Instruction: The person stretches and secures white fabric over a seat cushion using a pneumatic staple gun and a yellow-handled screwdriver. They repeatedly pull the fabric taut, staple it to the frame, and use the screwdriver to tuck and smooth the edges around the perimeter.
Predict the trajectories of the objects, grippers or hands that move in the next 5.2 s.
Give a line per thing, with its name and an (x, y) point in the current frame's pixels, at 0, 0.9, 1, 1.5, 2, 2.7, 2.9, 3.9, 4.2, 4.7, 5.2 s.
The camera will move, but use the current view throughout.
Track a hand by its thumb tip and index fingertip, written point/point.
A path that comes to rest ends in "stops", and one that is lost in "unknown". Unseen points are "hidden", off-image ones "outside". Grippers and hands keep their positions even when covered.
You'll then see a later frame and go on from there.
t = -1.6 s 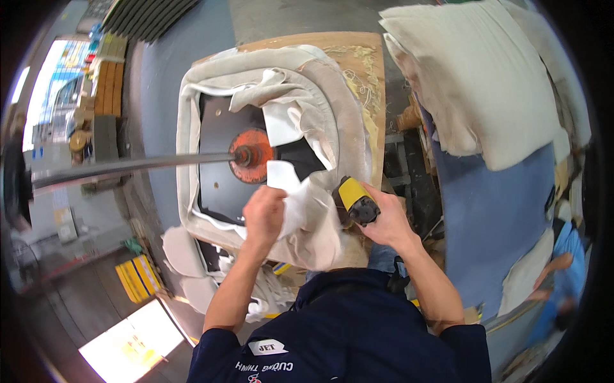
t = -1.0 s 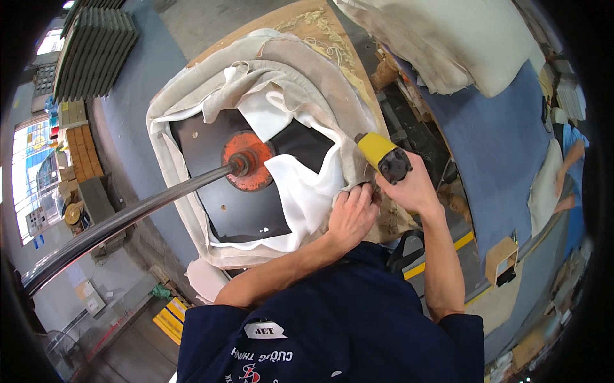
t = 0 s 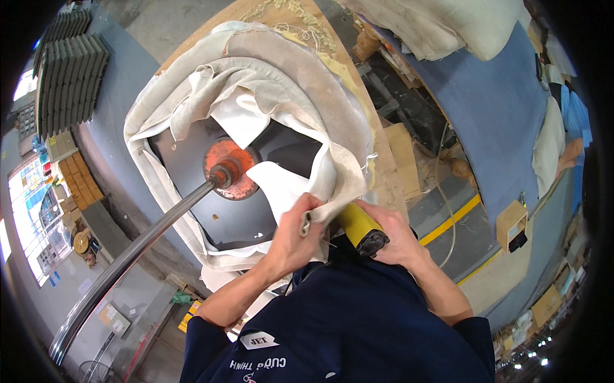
yellow and black pneumatic staple gun: (362, 228) (331, 209) (351, 202) (371, 175) (356, 179) (351, 178) (343, 175) (370, 150) (376, 157) (347, 152) (343, 138)
fabric-covered seat cushion with black base: (240, 163) (235, 160) (233, 159) (228, 187) (235, 172) (235, 171) (233, 173) (229, 174) (224, 173) (239, 162) (232, 164)
left hand: (321, 220)/(320, 210) (276, 182)/(275, 167) (274, 182)/(268, 168) (303, 165)/(277, 156) (299, 142)/(287, 158) (288, 155)/(279, 170) (287, 159)/(279, 175) (285, 185)/(276, 196) (305, 145)/(294, 157) (305, 142)/(300, 156) (300, 148)/(299, 159)
right hand: (366, 249)/(357, 198) (341, 230)/(338, 192) (357, 225)/(348, 185) (366, 194)/(353, 182) (358, 199)/(347, 187) (352, 195)/(345, 186) (346, 191)/(348, 185) (367, 171)/(360, 163) (377, 177)/(361, 165) (351, 170)/(354, 160) (345, 156)/(348, 149)

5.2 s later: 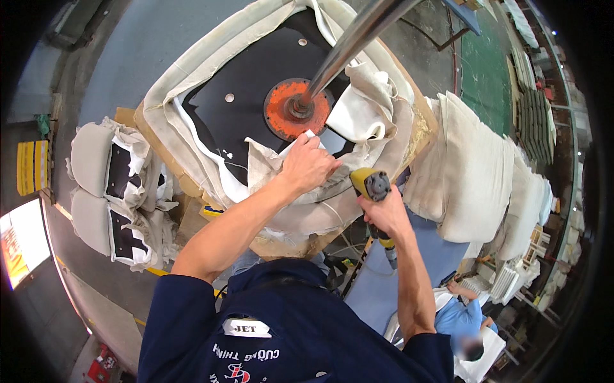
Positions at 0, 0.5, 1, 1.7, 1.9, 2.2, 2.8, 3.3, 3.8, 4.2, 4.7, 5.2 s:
yellow and black pneumatic staple gun: (372, 191) (388, 182) (383, 171) (392, 169) (388, 185) (377, 189) (351, 228) (336, 232) (327, 232) (315, 201) stops
fabric-covered seat cushion with black base: (286, 109) (286, 109) (286, 107) (286, 107) (283, 107) (284, 109) (289, 118) (301, 112) (309, 109) (306, 108) (311, 109) (320, 110)
left hand: (338, 164)/(321, 166) (335, 166)/(320, 168) (334, 165)/(321, 167) (336, 163)/(324, 166) (335, 162)/(321, 164) (337, 161)/(325, 163) (294, 169)/(282, 160) (314, 204)/(312, 189) (315, 159)/(315, 153) (312, 149)/(312, 149) (326, 147)/(327, 147) (347, 147)/(345, 149)
right hand: (363, 200)/(363, 199) (379, 192)/(375, 185) (378, 186)/(377, 180) (385, 182)/(384, 177) (377, 196)/(374, 188) (370, 202)/(367, 195) (347, 240)/(344, 227) (325, 242)/(345, 218) (314, 243)/(339, 218) (310, 224)/(334, 202) (311, 217)/(336, 200) (309, 220)/(331, 203)

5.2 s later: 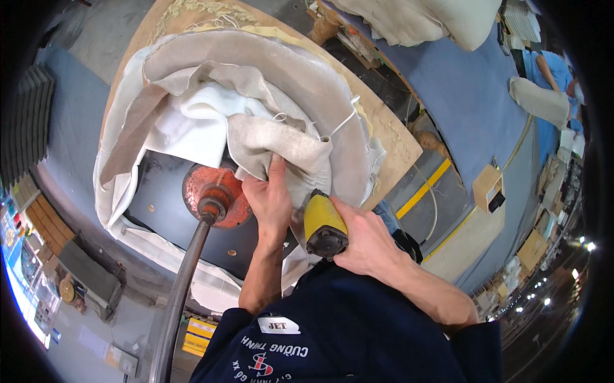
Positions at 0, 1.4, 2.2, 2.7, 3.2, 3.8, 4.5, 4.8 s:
yellow and black pneumatic staple gun: (324, 225) (347, 225) (324, 220) (317, 229) (355, 222) (324, 224) (326, 209) (329, 231)
fabric-covered seat cushion with black base: (219, 182) (221, 192) (221, 185) (222, 185) (222, 193) (221, 195) (224, 210) (241, 222)
padded seat mold on plywood turntable: (242, 161) (241, 166) (245, 163) (244, 165) (242, 166) (242, 171) (245, 173) (244, 185)
left hand: (276, 153)/(280, 148) (289, 189)/(295, 197) (291, 173)/(294, 190) (291, 170)/(288, 188) (299, 198)/(294, 201) (301, 188)/(295, 187) (293, 188)/(283, 174) (342, 228)/(329, 206)
right hand: (334, 248)/(336, 199) (347, 244)/(347, 195) (334, 246)/(334, 195) (330, 252)/(329, 202) (352, 240)/(349, 197) (335, 246)/(328, 200) (329, 217)/(327, 196) (323, 199)/(332, 194)

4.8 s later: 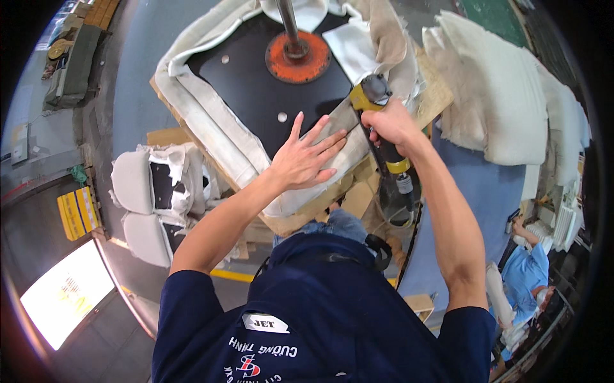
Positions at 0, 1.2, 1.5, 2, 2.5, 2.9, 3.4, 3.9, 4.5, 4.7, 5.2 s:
yellow and black pneumatic staple gun: (374, 107) (345, 133) (346, 135) (427, 229) (433, 232) (443, 220) stops
fabric-covered seat cushion with black base: (288, 86) (283, 84) (284, 82) (292, 65) (286, 59) (271, 64) (300, 56) (295, 55) (305, 58) (306, 57) (300, 57)
padded seat mold on plywood turntable: (296, 98) (296, 98) (296, 98) (310, 86) (295, 74) (293, 81) (299, 78) (300, 80) (304, 79) (308, 75) (311, 74)
left hand: (333, 173)/(346, 143) (341, 165)/(344, 137) (338, 165)/(343, 137) (289, 167)/(307, 140) (303, 151)/(285, 135) (283, 159)/(267, 141) (262, 128)/(242, 104) (252, 118)/(239, 99) (253, 120)/(242, 100) (253, 122)/(242, 101) (263, 148)/(249, 122)
right hand: (363, 117)/(367, 125) (348, 141)/(351, 145) (348, 147)/(351, 148) (418, 227)/(429, 221) (427, 232)/(436, 238) (436, 195)/(448, 191) (408, 96)/(416, 79) (379, 122)/(394, 110) (382, 129)/(395, 114) (381, 128)/(394, 114) (350, 142)/(364, 108)

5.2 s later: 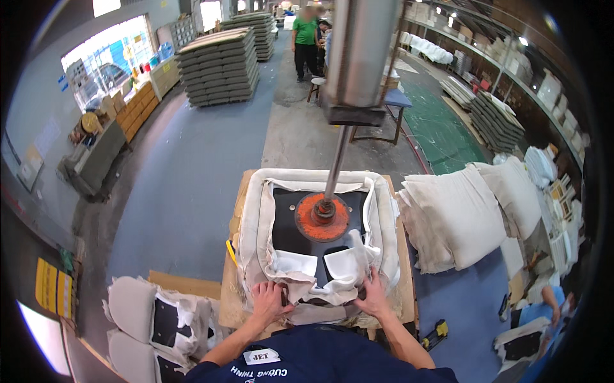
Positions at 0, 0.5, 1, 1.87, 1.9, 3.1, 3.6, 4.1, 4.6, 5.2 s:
fabric-covered seat cushion with black base: (319, 239) (314, 231) (310, 228) (327, 284) (324, 293) (320, 291) (331, 290) (339, 282) (334, 277) (316, 268)
left hand: (292, 303)/(282, 284) (287, 287)/(290, 280) (228, 235)/(237, 224) (267, 266)/(269, 263) (273, 263)/(271, 259) (264, 314)/(248, 299) (240, 333)/(251, 321) (308, 332)/(297, 328) (279, 323)/(277, 321) (272, 334)/(279, 324)
right hand: (355, 295)/(362, 269) (365, 276)/(366, 276) (420, 245)/(406, 230) (419, 261)/(410, 259) (414, 263)/(408, 261) (403, 281)/(392, 284) (414, 296)/(404, 300) (383, 234)/(386, 223) (382, 233)/(387, 222) (357, 199)/(355, 199)

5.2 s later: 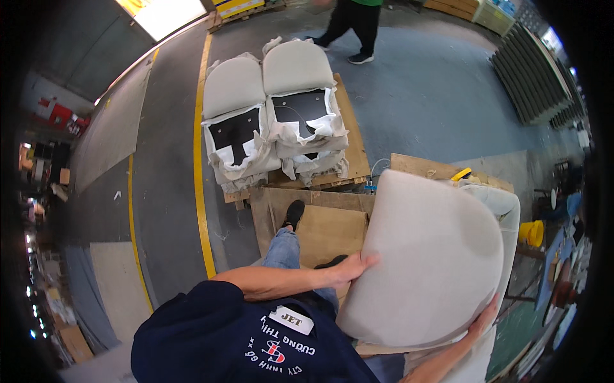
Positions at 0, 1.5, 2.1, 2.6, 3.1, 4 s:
fabric-covered seat cushion with black base: (424, 260) (307, 120) stops
padded seat mold on plywood turntable: (465, 230) (465, 230) (447, 264) (451, 264) (457, 271) (468, 296)
left hand: (380, 254)/(383, 252) (238, 191)/(237, 198) (321, 159)/(323, 162) (390, 303)/(399, 300) (399, 328)/(422, 321) (446, 350)/(445, 343)
right hand: (498, 296)/(494, 290) (322, 200)/(331, 195) (398, 299)/(404, 299) (413, 319)/(423, 319) (417, 340)/(427, 340) outside

